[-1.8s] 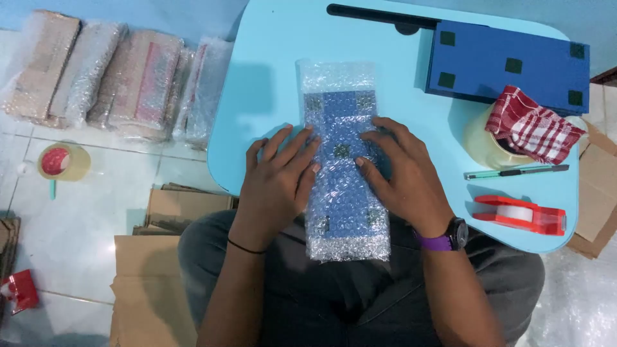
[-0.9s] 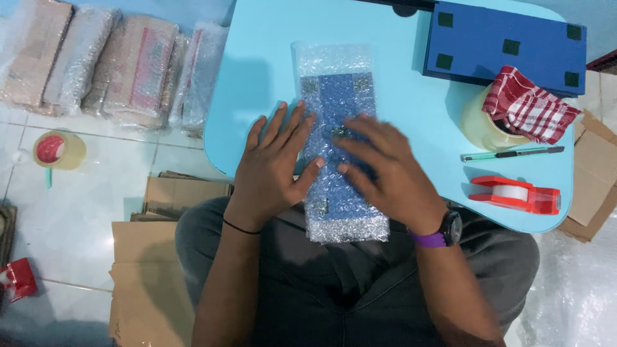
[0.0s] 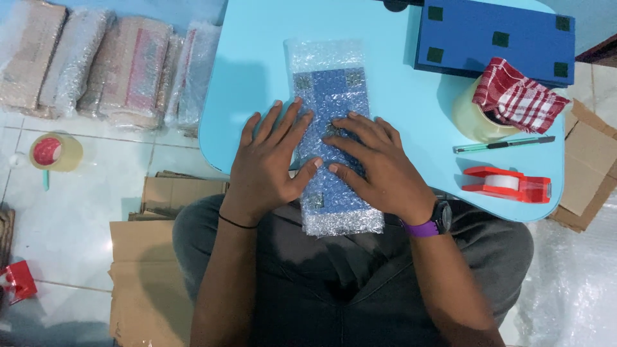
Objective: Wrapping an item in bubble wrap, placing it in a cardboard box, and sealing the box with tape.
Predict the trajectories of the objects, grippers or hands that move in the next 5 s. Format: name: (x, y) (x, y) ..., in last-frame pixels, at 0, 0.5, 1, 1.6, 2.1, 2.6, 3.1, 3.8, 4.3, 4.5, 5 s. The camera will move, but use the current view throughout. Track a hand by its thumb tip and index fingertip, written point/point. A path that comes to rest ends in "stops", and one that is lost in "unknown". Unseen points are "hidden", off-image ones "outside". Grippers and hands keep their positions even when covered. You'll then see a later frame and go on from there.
red tape dispenser: (507, 184) (507, 184) (507, 184) (507, 184) (535, 203) (515, 195) (517, 194) (497, 199) stops
left hand: (321, 161)/(311, 114) (321, 161)/(312, 114) (320, 163)/(310, 114) (329, 164)/(320, 109) (518, 210)/(547, 174) (503, 211)/(538, 177) (499, 204)/(537, 180) (296, 146)/(287, 108) (305, 150)/(294, 115) (305, 151)/(289, 106) (309, 151)/(281, 94)
right hand: (331, 168)/(326, 142) (333, 166)/(327, 142) (339, 161)/(330, 142) (576, 188)/(573, 168) (548, 186)/(544, 172) (571, 202)/(563, 193) (545, 204)/(545, 207) (509, 177)/(502, 166) (305, 126)/(308, 123) (303, 129)/(309, 127) (295, 128)/(300, 129)

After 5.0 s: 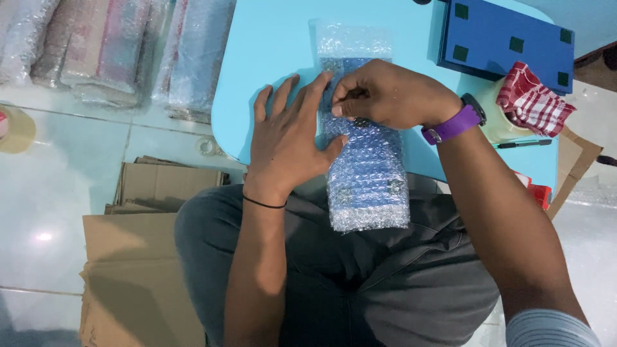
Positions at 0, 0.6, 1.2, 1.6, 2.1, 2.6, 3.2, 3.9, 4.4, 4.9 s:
blue panel in bubble wrap: (363, 130) (363, 128) (363, 128) (364, 130) (381, 143) (369, 141) (370, 150) stops
green utility knife: (511, 145) (511, 145) (511, 145) (511, 145) (491, 149) (478, 147) (519, 115) (456, 41) (374, 57) (364, 60)
left hand: (339, 137)/(324, 75) (339, 138)/(325, 78) (341, 135)/(331, 86) (344, 134)/(339, 92) (350, 90)/(357, 63) (349, 86)/(352, 42) (342, 99)/(335, 51) (333, 81)/(329, 56) stops
right hand: (335, 112)/(337, 114) (344, 113)/(358, 112) (363, 114)/(354, 97) (409, 156)/(402, 136) (514, 164)/(506, 154) (490, 154)/(496, 155) (547, 110)/(543, 103) (462, 86)/(478, 45) (403, 63)/(387, 50) (402, 59)/(385, 49)

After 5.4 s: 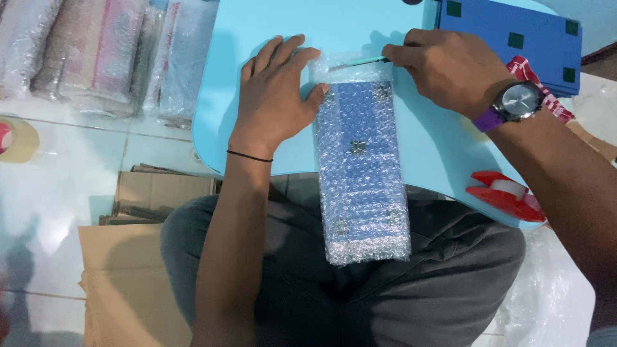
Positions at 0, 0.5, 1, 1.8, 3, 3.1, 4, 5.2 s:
blue panel in bubble wrap: (360, 159) (362, 157) (363, 157) (363, 157) (390, 171) stops
green utility knife: (371, 62) (410, 61) (423, 58) (431, 56) (418, 88) (419, 88) hidden (417, 99)
strip of bubble wrap: hidden hidden hidden hidden (347, 27) (346, 23) (398, 39) (469, 166)
left hand: (320, 87)/(312, 56) (321, 87)/(314, 54) (322, 87)/(315, 54) (321, 86)/(315, 55) (330, 32)/(329, 29) (327, 25)/(330, 22) unknown
right hand: (406, 58)/(391, 46) (453, 57)/(430, 46) (471, 52)/(445, 38) (479, 57)/(459, 36) (422, 114)/(432, 108) (426, 113)/(433, 109) (459, 11)/outside (491, 203)/(493, 176)

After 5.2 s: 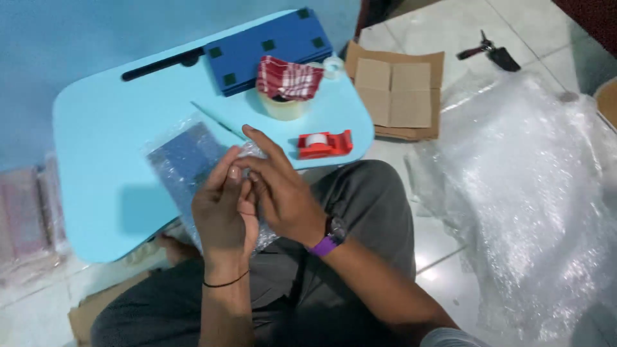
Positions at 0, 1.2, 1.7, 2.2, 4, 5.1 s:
blue panel in bubble wrap: (198, 173) (210, 198) (217, 190) (212, 202) (214, 191) (135, 194)
strip of bubble wrap: (251, 152) (414, 131) hidden hidden hidden hidden
left hand: (233, 174)/(233, 153) (188, 228)/(156, 195) (195, 225)/(160, 183) (192, 233)/(159, 192) (196, 218)/(159, 183) (192, 221)/(173, 199)
right hand: (254, 172)/(237, 155) (422, 132)/(425, 122) (429, 130)/(423, 123) unknown

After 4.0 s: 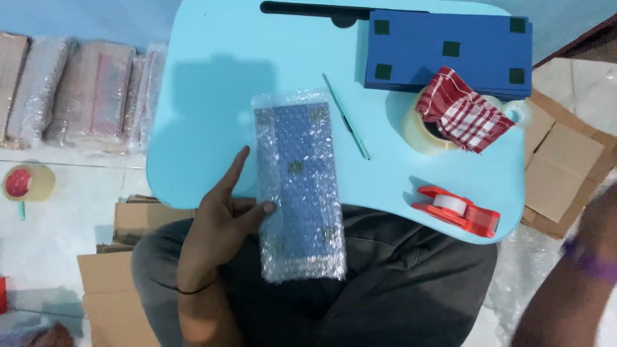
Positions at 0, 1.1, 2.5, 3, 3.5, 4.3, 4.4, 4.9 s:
blue panel in bubble wrap: (299, 184) (216, 162) (257, 205) (289, 213) (287, 207) (282, 212) (284, 212) (291, 211)
green utility knife: (346, 116) (346, 116) (337, 163) (301, 111) (282, 116) (265, 118) (266, 119) (278, 117)
left hand: (271, 209)/(246, 149) (271, 221)/(256, 178) (273, 174)/(252, 159) (264, 165)/(249, 129) (247, 145)/(242, 119) (246, 150)/(229, 118) (246, 150)/(236, 123) (252, 152)/(245, 128)
right hand: outside/(601, 181) (320, 159)/(315, 129) (334, 181)/(340, 176) (311, 129)/(314, 123) (289, 119)/(285, 115) (264, 113)/(271, 118) (266, 114)/(273, 119) (291, 116)/(289, 115)

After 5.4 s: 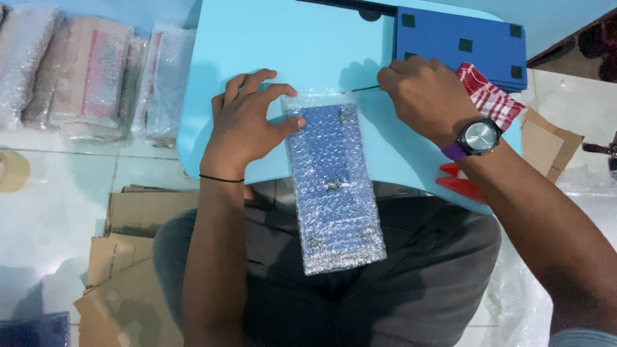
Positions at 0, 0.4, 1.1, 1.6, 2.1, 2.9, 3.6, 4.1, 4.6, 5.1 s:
blue panel in bubble wrap: (333, 181) (333, 182) (329, 178) (331, 183) (334, 183) (334, 183) (331, 182) (334, 179) (329, 158) (364, 129)
green utility knife: (376, 88) (384, 87) (377, 89) (357, 51) hidden hidden (365, 66) (390, 88) stops
thin strip of bubble wrap: hidden hidden hidden hidden (297, 80) (290, 84) hidden hidden hidden (382, 212)
left hand: (302, 126)/(291, 101) (302, 126)/(291, 101) (296, 106)/(282, 88) (298, 115)/(272, 84) (298, 114)/(270, 83) (299, 114)/(271, 83) (297, 110)/(285, 101) (306, 179)/(295, 139) (350, 219)/(318, 192) (380, 220)/(375, 204)
right hand: (393, 82)/(391, 82) (407, 75)/(403, 74) (388, 100)/(398, 107) (350, 79)/(343, 70) (307, 72)/(307, 70) (285, 67)/(295, 69) (368, 101)/(358, 103) (367, 209)/(366, 187) (403, 160)/(386, 144) (393, 214)/(383, 209)

